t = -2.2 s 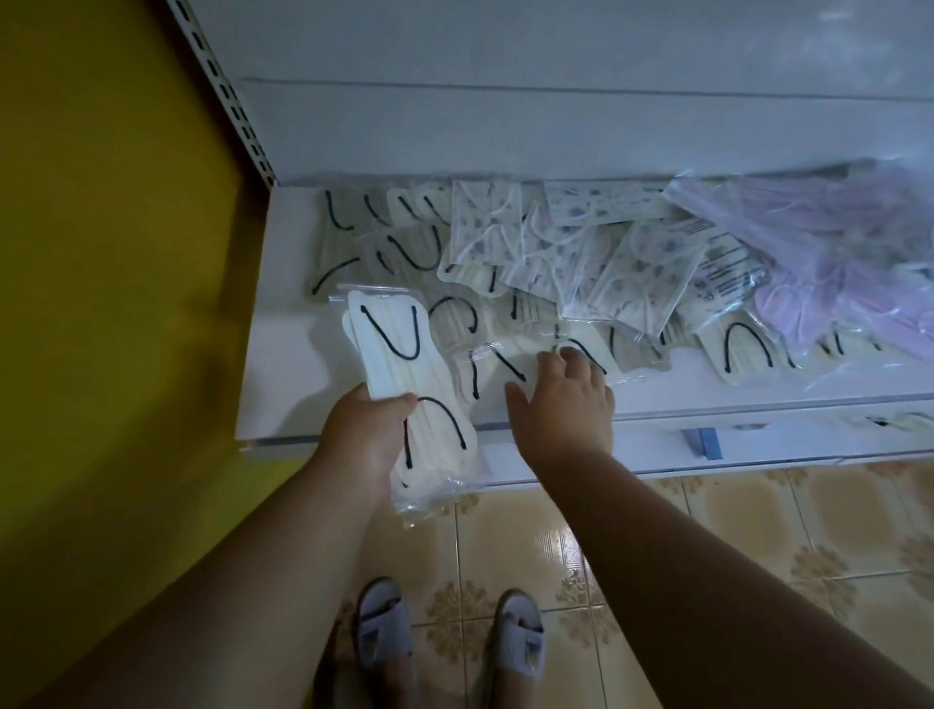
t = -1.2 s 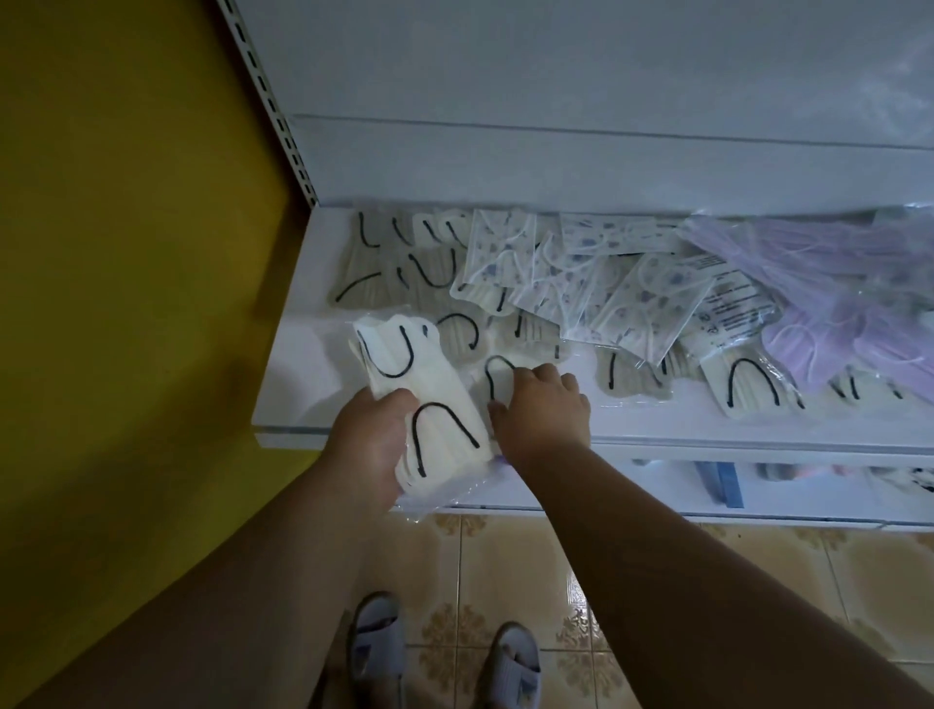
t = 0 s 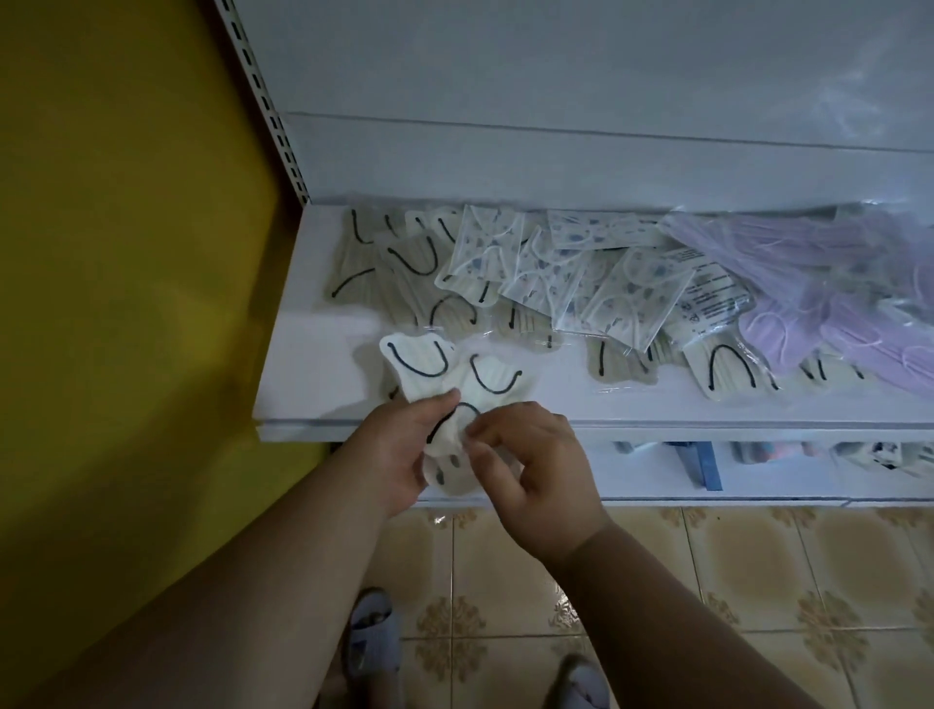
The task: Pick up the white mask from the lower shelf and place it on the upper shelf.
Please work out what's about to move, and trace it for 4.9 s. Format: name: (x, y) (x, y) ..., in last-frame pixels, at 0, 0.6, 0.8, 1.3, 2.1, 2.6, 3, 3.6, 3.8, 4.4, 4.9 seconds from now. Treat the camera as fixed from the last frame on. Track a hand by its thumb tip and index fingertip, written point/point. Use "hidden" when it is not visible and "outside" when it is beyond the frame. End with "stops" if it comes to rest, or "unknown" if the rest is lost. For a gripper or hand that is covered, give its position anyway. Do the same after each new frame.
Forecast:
bunch of white masks with black loops: (450, 402) (604, 404) (609, 404) (673, 408) outside hidden hidden outside outside outside outside
left hand: (460, 397)/(473, 398) (630, 415)/(631, 402) (637, 411)/(636, 400) (689, 377)/(706, 404) outside unknown
right hand: (476, 440)/(471, 450) (713, 401)/(710, 375) (720, 400)/(704, 375) (760, 448)/(746, 451) outside unknown

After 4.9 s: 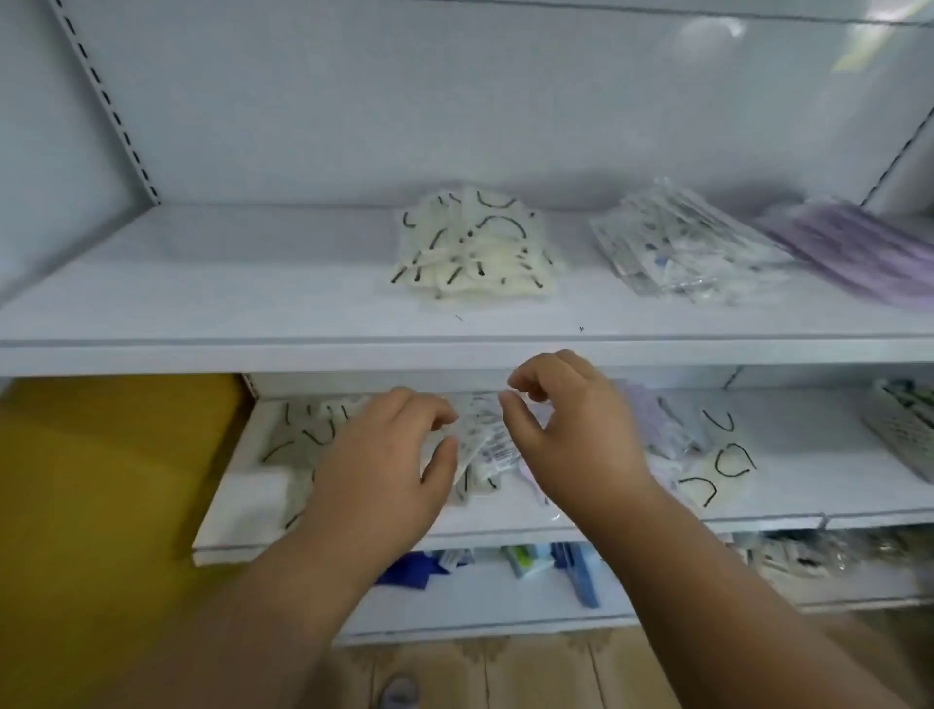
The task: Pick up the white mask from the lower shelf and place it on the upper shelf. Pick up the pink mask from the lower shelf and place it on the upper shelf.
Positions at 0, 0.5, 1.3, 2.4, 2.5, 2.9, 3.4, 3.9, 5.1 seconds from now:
bunch of pink masks: (652, 421) (652, 421) (652, 421) (605, 466) (598, 466) (593, 456) (593, 458) (637, 456) (750, 453)
left hand: (453, 439)/(455, 419) (484, 542)/(483, 522) (629, 516)/(619, 503) (527, 503)/(528, 502) (524, 509)/(523, 507) (534, 481)/(537, 487) (526, 475)/(523, 488) (558, 490)/(546, 491) (641, 456)/(627, 473)
right hand: (508, 394)/(512, 390) (536, 505)/(539, 502) (646, 483)/(640, 464) (542, 484)/(552, 456) (550, 476)/(554, 461) (569, 487)/(545, 498) (565, 463)/(554, 467) (579, 439)/(566, 428) (675, 486)/(660, 486)

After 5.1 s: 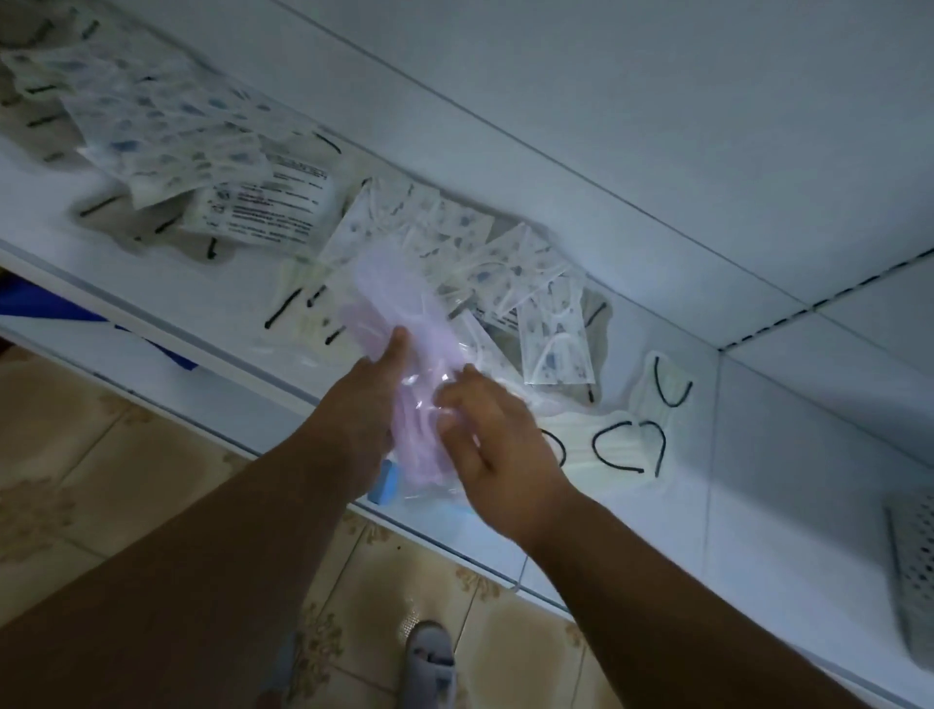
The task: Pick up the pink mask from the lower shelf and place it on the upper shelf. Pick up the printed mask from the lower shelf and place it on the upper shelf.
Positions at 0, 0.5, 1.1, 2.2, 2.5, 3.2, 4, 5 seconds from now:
bunch of pink masks: (413, 373) (438, 422) (412, 486) hidden hidden hidden hidden hidden
left hand: (422, 324)/(421, 354) (445, 415)/(420, 403) (385, 495)/(395, 461) unknown
right hand: (449, 411)/(438, 399) (533, 368)/(527, 349) (450, 468)/(458, 507) unknown

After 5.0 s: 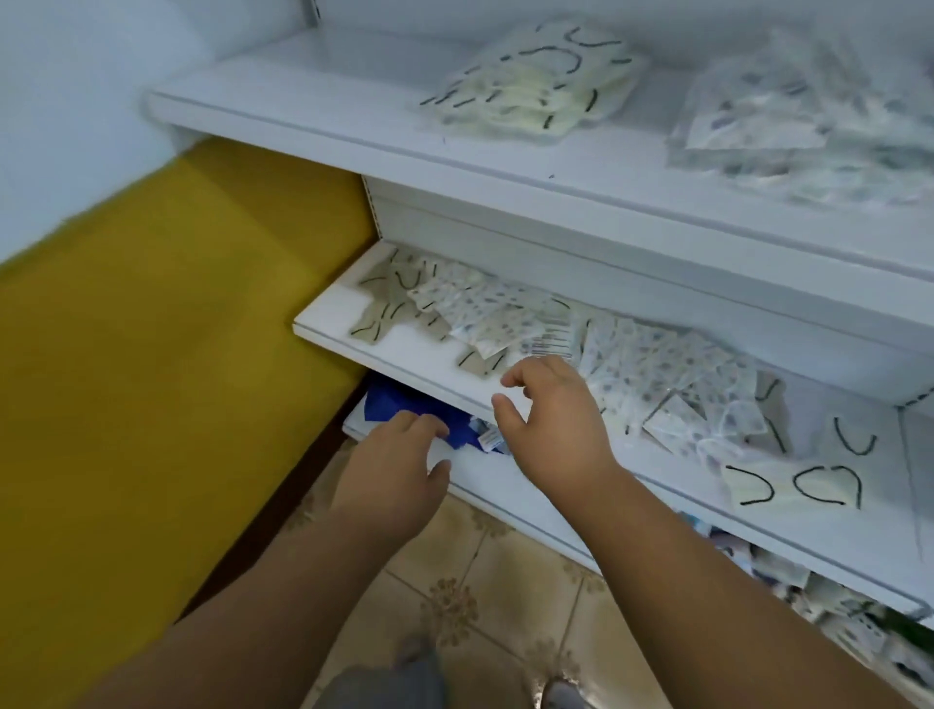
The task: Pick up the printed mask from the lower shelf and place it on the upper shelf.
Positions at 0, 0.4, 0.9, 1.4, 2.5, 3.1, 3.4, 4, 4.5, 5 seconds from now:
bunch of printed masks: (474, 307) (474, 307) (474, 307) (449, 321) (425, 334) (436, 311) (401, 313) (401, 320) (425, 322) (432, 321)
left hand: (449, 455)/(446, 423) (392, 358)/(401, 344) (440, 348)/(447, 339) (429, 312)/(434, 324) (399, 323)/(409, 320) (394, 287)/(403, 300) (379, 276)/(399, 292) (386, 307)/(391, 304) (413, 309)/(414, 303) (419, 307)/(425, 310)
right hand: (499, 396)/(503, 384) (453, 338)/(458, 333) (489, 349)/(488, 346) (445, 317)/(433, 317) (453, 317)/(491, 329) (433, 320)/(430, 319) (411, 307)/(415, 313) (437, 301)/(438, 305) (463, 303)/(475, 293) (459, 300)/(451, 310)

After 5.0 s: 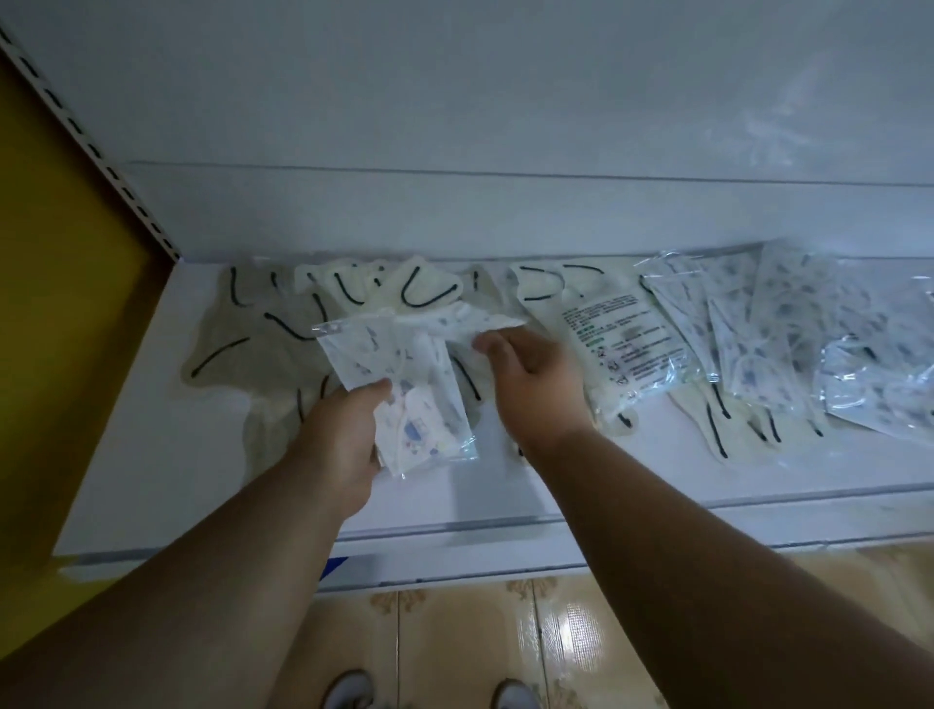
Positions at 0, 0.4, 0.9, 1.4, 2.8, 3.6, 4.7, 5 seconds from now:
bunch of printed masks: (401, 387) (473, 426) (629, 486) (708, 504) (580, 445) (734, 551) outside outside
left hand: (391, 382)/(399, 380) (472, 446)/(490, 433) (751, 513)/(744, 500) (871, 573)/(825, 524) (719, 482)/(693, 444) outside unknown
right hand: (495, 338)/(482, 365) (534, 432)/(566, 410) (794, 544)/(775, 527) outside (820, 329)/(824, 346) outside unknown

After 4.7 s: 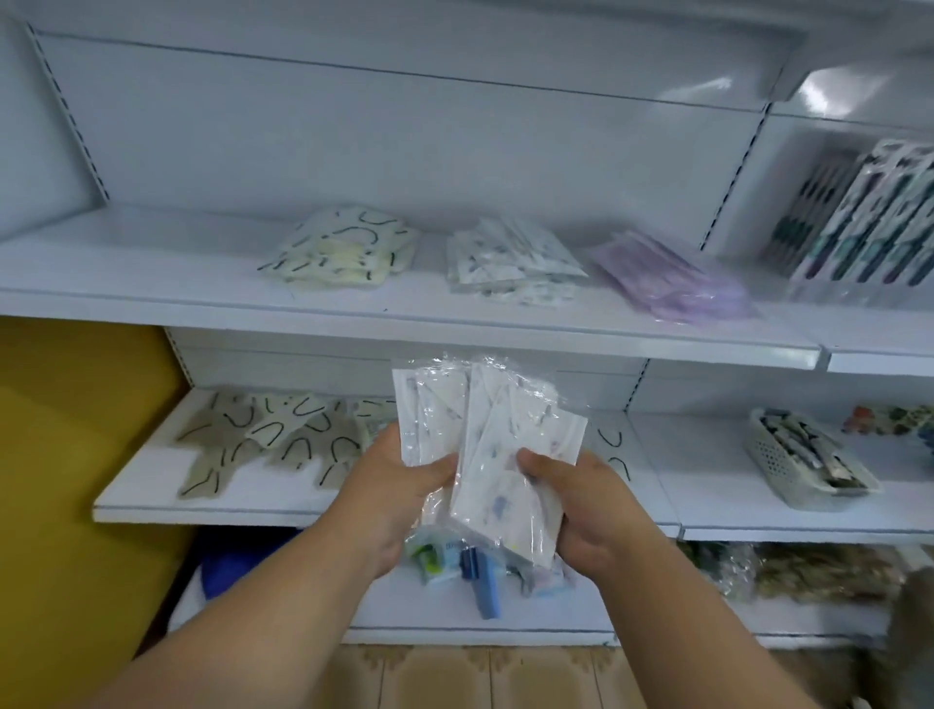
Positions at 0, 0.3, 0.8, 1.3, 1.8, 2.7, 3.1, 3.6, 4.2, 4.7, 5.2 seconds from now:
bunch of printed masks: (489, 456) (491, 391) (504, 241) (490, 280) (506, 269) (506, 269) hidden hidden hidden hidden hidden
bunch of printed masks: (498, 440) (498, 440) (498, 440) (498, 440) (498, 440) (498, 440) (498, 440) (507, 466) (495, 480) (461, 486) (425, 478)
left hand: (463, 453)/(451, 427) (435, 354)/(428, 330) (478, 225)/(474, 209) (477, 234)/(457, 206) (465, 280)/(466, 259) (502, 530)/(504, 508) (518, 513)/(517, 498) (517, 485)/(522, 490) (501, 478)/(503, 474) (457, 486)/(448, 486) (420, 476)/(417, 471)
right hand: (518, 461)/(510, 442) (505, 367)/(507, 357) (556, 203)/(565, 203) (531, 213)/(545, 196) (509, 241)/(514, 237) (547, 486)/(548, 480) (535, 489)/(534, 475) (531, 485)/(528, 484) (538, 464)/(529, 453) (497, 463)/(482, 441) (499, 440)/(497, 442)

